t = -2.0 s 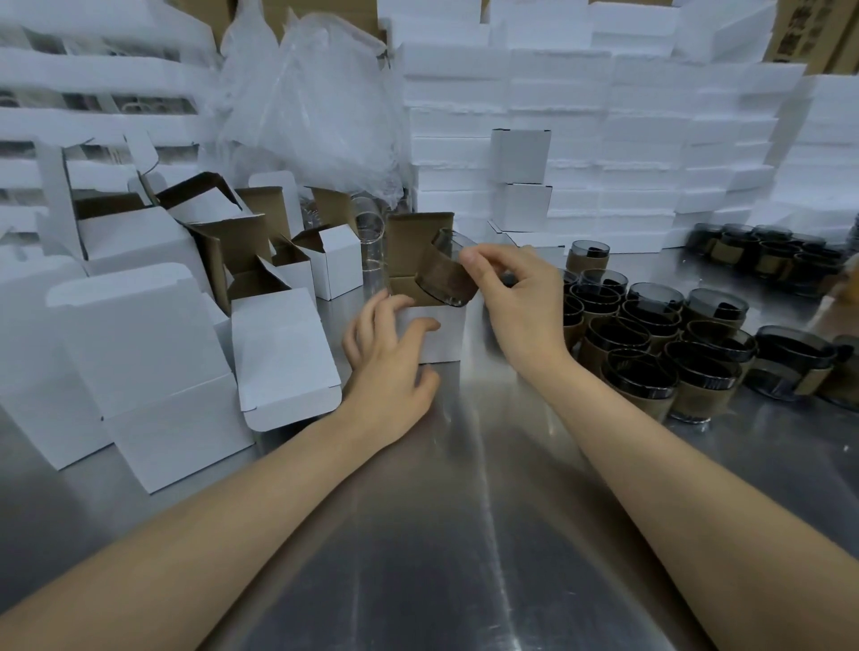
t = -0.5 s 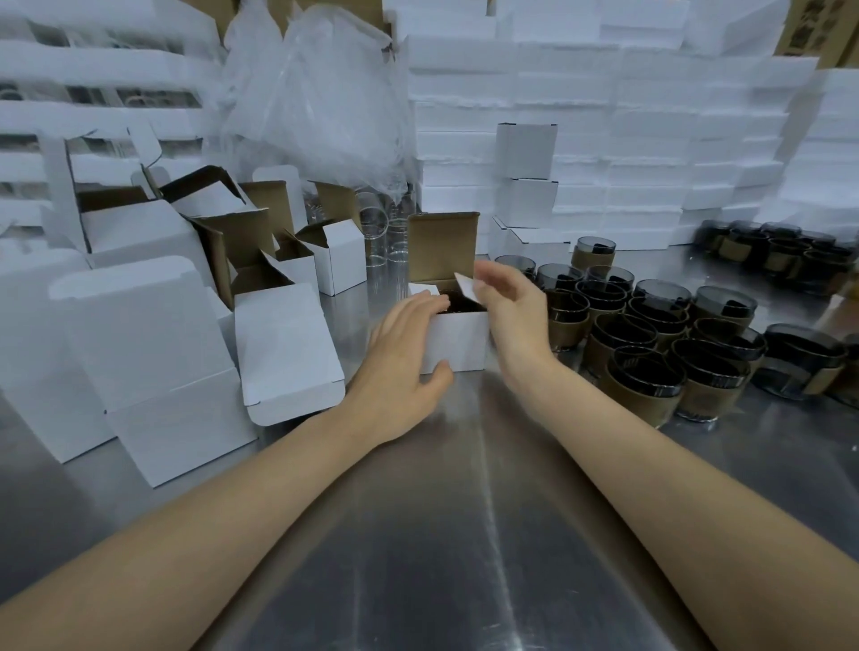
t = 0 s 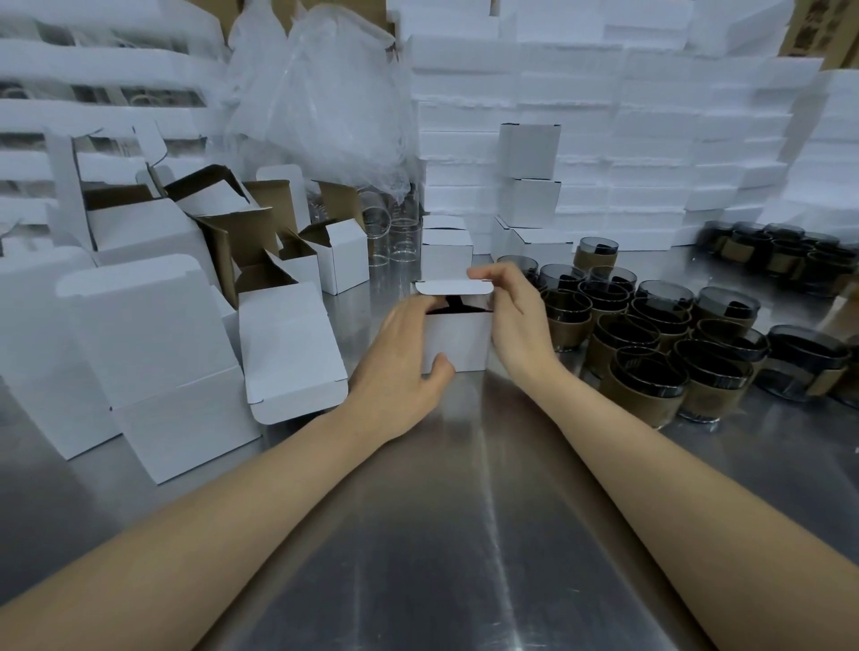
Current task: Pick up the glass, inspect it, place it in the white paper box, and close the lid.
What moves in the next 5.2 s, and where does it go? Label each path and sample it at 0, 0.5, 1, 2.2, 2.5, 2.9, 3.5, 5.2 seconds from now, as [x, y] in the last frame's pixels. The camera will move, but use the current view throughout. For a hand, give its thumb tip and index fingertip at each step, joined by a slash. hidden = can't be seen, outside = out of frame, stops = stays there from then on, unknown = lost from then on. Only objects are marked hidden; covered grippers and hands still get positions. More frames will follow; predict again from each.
small white paper box: [454, 332] [448, 331] [443, 326] [466, 235] [461, 191] [449, 199] stops
small white paper box: [291, 352] [291, 352] [291, 352] [291, 352] [291, 352] [291, 352] [291, 352] [338, 280]
left hand: [444, 349]/[446, 292] [435, 340]/[421, 269] [422, 342]/[420, 296] [428, 362]/[419, 304] [432, 357]/[423, 305] [434, 350]/[431, 306] [433, 351]/[437, 314] [400, 336]/[381, 320]
right hand: [491, 288]/[470, 279] [472, 278]/[455, 266] [466, 307]/[454, 301] [440, 265]/[484, 214] [436, 201]/[482, 166] [469, 214]/[465, 180] [474, 212]/[459, 176] [447, 262]/[446, 240]

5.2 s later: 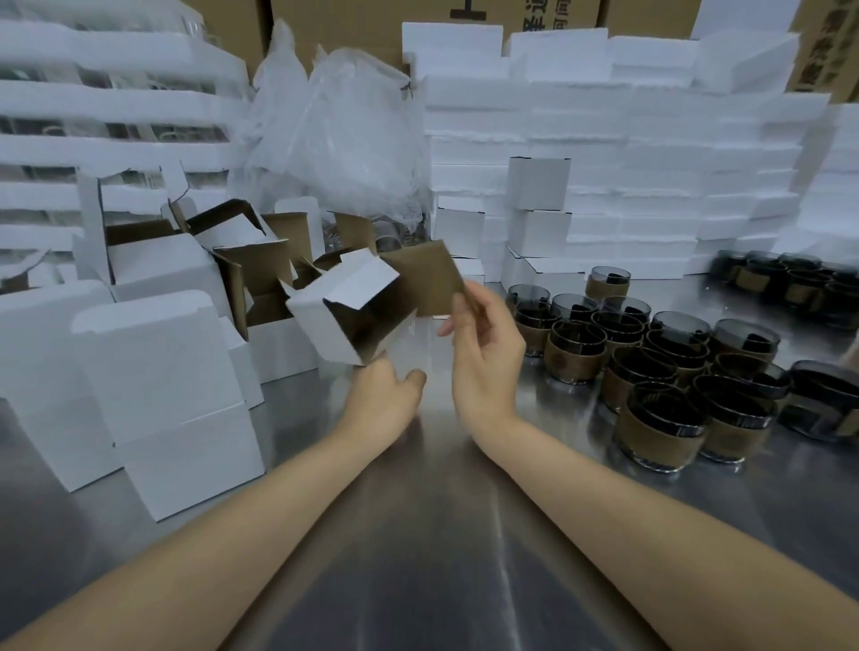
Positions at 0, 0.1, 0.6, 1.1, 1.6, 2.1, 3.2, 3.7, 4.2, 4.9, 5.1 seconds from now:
small white paper box: [352, 311] [358, 306] [420, 320] [441, 362] [424, 371] [428, 369] [407, 343] stops
smoky glass with brown sleeve: [534, 332] [534, 332] [534, 332] [534, 332] [534, 332] [534, 332] [493, 324] [467, 334] [479, 312] [478, 301] [476, 294]
left hand: [411, 366]/[392, 350] [413, 361]/[387, 343] [403, 310]/[355, 289] [414, 338]/[403, 361] [427, 344]/[398, 307] [375, 310]/[398, 318] [419, 345]/[343, 299] [411, 343]/[334, 300] stops
right hand: [460, 295]/[459, 274] [474, 293]/[465, 288] [530, 286]/[516, 275] [491, 296]/[512, 264] [430, 306]/[425, 305] [439, 310]/[435, 287] [486, 327]/[496, 288] [460, 356]/[468, 333] [459, 305]/[495, 282] [451, 318]/[500, 269] [485, 301]/[497, 295]

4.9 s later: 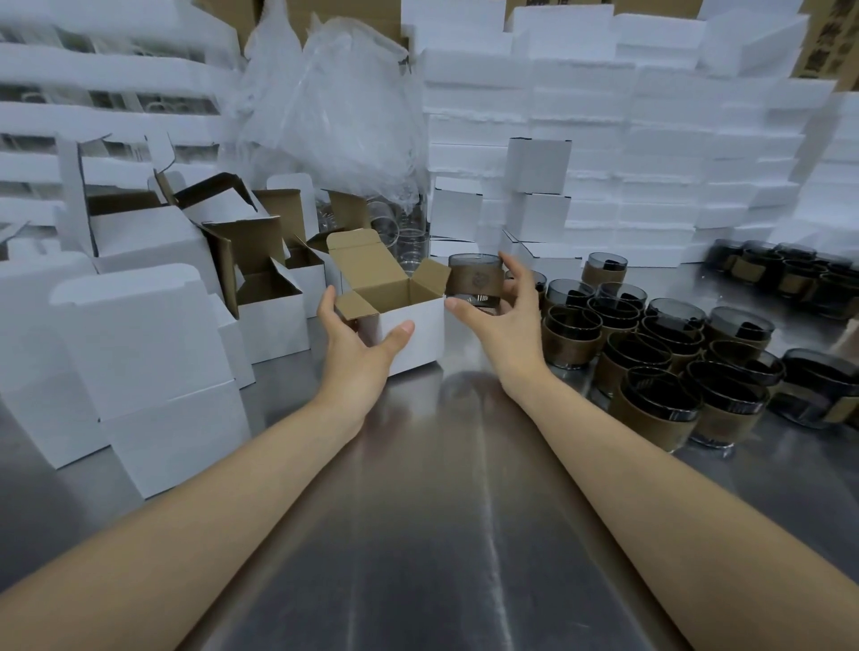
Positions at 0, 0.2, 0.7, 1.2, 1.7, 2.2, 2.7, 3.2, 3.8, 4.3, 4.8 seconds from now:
small white paper box: [400, 319] [401, 320] [404, 322] [406, 322] [407, 323] [407, 320] [408, 320] [408, 321] [409, 328] [414, 334] [414, 336]
smoky glass with brown sleeve: [474, 282] [472, 276] [483, 277] [488, 288] [497, 305] [486, 283] [486, 281] [489, 274] [452, 277] [446, 280] [431, 289]
left hand: [407, 318]/[332, 282] [407, 318]/[333, 282] [409, 318]/[337, 279] [410, 317]/[338, 280] [412, 318]/[338, 280] [409, 316]/[341, 281] [408, 315]/[342, 282] [411, 320]/[341, 282] [421, 333]/[354, 279] [430, 336]/[371, 279] [425, 335]/[369, 284]
right hand: [446, 300]/[497, 251] [481, 284]/[493, 278] [500, 285]/[475, 277] [496, 298]/[459, 298] [502, 282]/[463, 290] [528, 265]/[476, 277] [457, 298]/[507, 254] [464, 303]/[499, 251] [423, 299]/[488, 225] [409, 293]/[450, 263] [411, 295]/[429, 292]

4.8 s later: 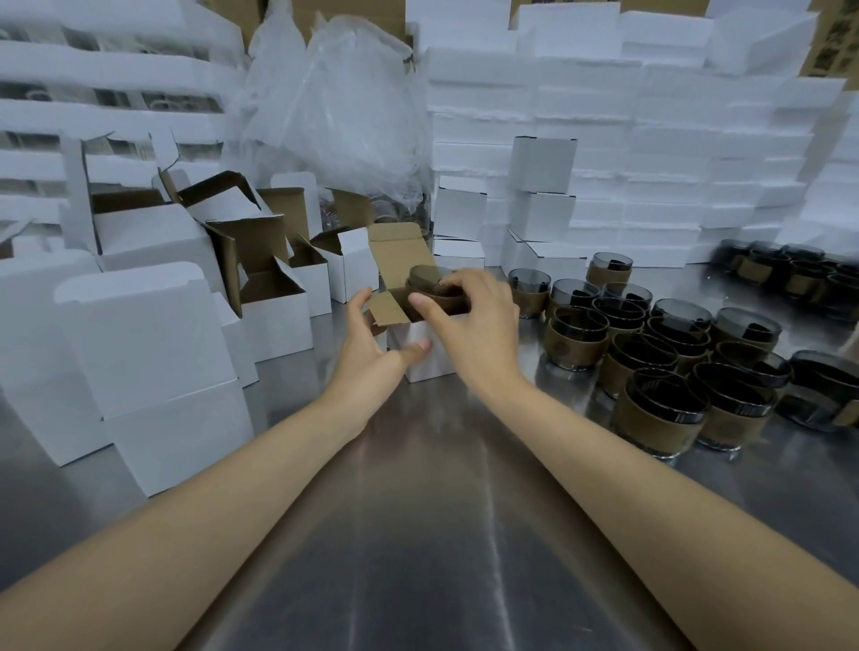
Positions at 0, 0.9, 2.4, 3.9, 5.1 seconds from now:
small white paper box: [417, 336] [423, 339] [414, 339] [454, 215] [454, 215]
left hand: [429, 334]/[373, 283] [403, 307]/[414, 314] [386, 307]/[386, 281] [393, 357]/[422, 331] [397, 318]/[400, 309]
right hand: [414, 294]/[433, 292] [439, 309]/[459, 268] [429, 314]/[414, 312] [448, 262]/[475, 203] [372, 307]/[375, 321]

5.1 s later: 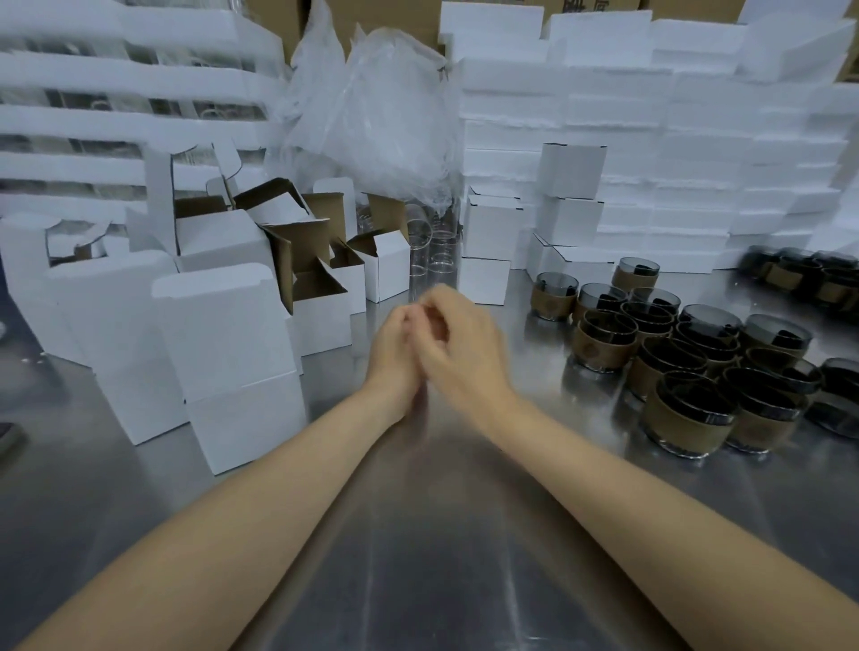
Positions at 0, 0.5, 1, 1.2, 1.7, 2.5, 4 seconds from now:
small white paper box: [239, 392] [237, 393] [407, 274] [515, 299] [437, 310] [464, 323] [451, 333]
right hand: [415, 308]/[417, 321] [274, 377]/[261, 327] [498, 265]/[507, 242] [543, 279]/[558, 257] [492, 315]/[474, 279] [499, 310]/[490, 280] [490, 304]/[484, 338]

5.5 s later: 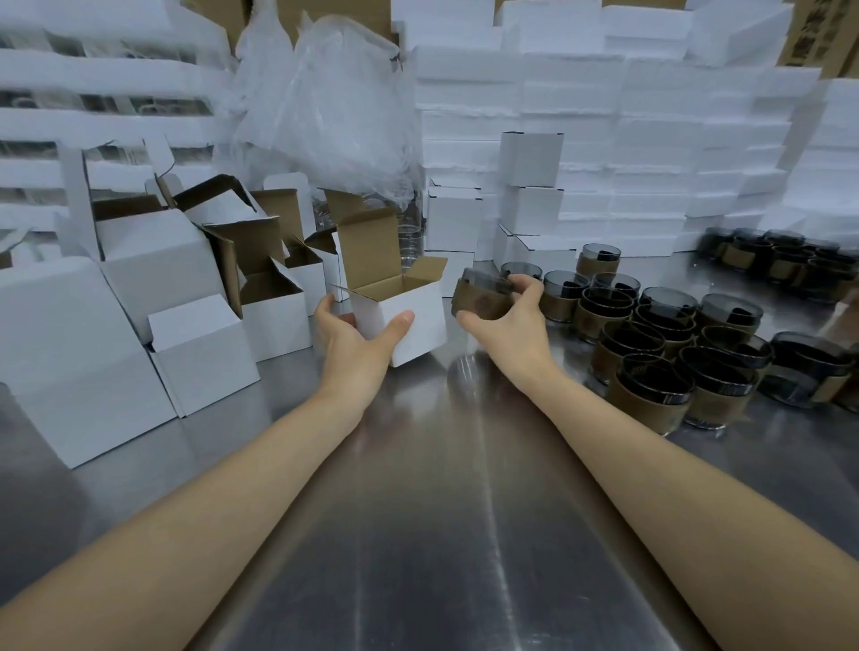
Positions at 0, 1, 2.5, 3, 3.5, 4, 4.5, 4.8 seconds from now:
smoky glass with brown sleeve: [482, 297] [488, 274] [482, 282] [468, 281] [477, 282] [477, 276] [486, 276] [490, 282]
right hand: [460, 310]/[508, 278] [501, 284]/[497, 280] [503, 274]/[480, 277] [482, 284]/[482, 277] [471, 326]/[491, 265] [460, 312]/[496, 260] [464, 301]/[507, 246] [463, 304]/[500, 252]

